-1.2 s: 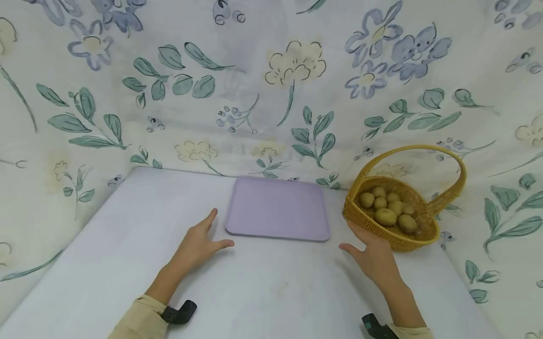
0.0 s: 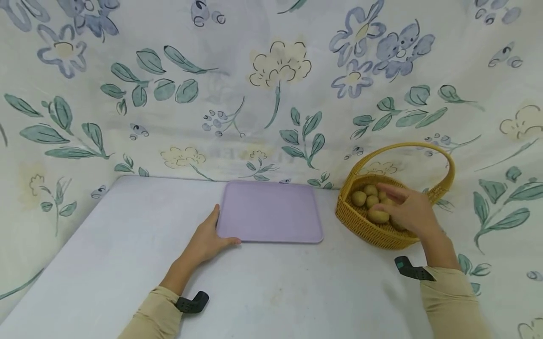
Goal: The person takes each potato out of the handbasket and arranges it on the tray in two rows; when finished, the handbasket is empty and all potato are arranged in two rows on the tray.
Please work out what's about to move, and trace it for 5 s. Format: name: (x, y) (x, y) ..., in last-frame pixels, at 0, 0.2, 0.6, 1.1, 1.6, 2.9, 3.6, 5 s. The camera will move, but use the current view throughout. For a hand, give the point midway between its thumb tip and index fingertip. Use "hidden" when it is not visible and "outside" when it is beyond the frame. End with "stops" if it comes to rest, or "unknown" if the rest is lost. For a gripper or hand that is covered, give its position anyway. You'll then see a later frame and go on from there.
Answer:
oval yellow potato: (378, 215) (378, 215) (378, 215) (378, 215) (377, 214) (376, 218) (374, 206) (339, 204)
right hand: (370, 195) (370, 192) (369, 195) (369, 204) (366, 210) (364, 215) (364, 205) (330, 202)

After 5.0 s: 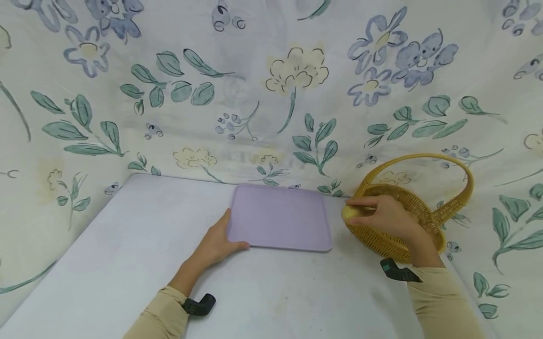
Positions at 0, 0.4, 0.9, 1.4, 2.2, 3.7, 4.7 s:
oval yellow potato: (351, 213) (322, 204) (295, 199) (273, 197) (252, 192) (242, 190) (242, 189)
right hand: (341, 210) (313, 203) (284, 198) (263, 196) (243, 191) (232, 187) (236, 186)

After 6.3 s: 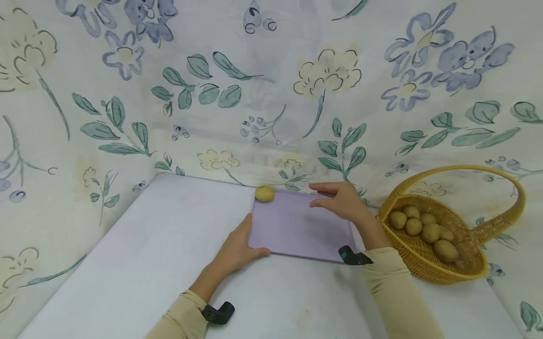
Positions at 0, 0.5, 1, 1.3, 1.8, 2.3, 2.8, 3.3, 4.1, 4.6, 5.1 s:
right hand: (304, 195) (351, 200) (402, 209) (414, 210) (421, 208) (407, 205) (400, 208) (395, 212) (392, 215) (387, 219) (387, 220)

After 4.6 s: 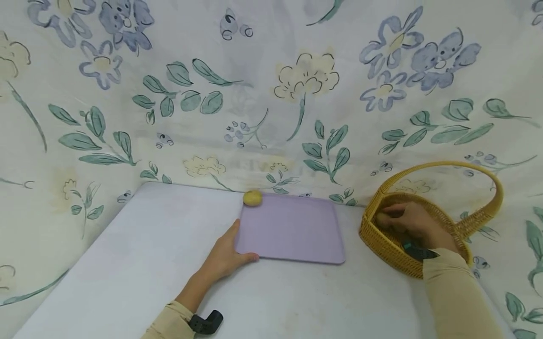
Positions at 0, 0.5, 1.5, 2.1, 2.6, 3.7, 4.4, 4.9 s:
small yellow-brown potato: (384, 220) (383, 222) (381, 221) (387, 217) (393, 213) (393, 218) (364, 217) (340, 210)
right hand: (374, 218) (374, 219) (371, 219) (378, 213) (384, 209) (385, 215) (357, 214) (333, 210)

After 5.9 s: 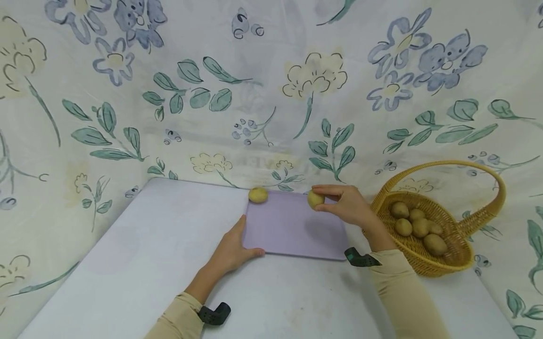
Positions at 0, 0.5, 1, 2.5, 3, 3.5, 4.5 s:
small yellow-brown potato: (316, 199) (307, 194) (301, 190) (278, 195) (276, 195) stops
right hand: (308, 199) (300, 194) (293, 189) (270, 191) (267, 193) stops

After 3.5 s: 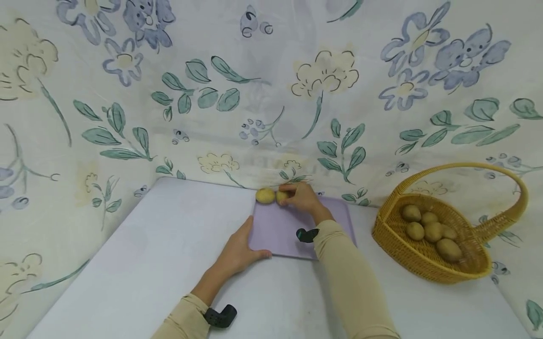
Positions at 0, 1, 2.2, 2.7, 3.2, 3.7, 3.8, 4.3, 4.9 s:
right hand: (273, 196) (272, 195) (293, 189) (323, 193) (367, 201) (401, 214) (406, 216) (415, 214) (412, 217)

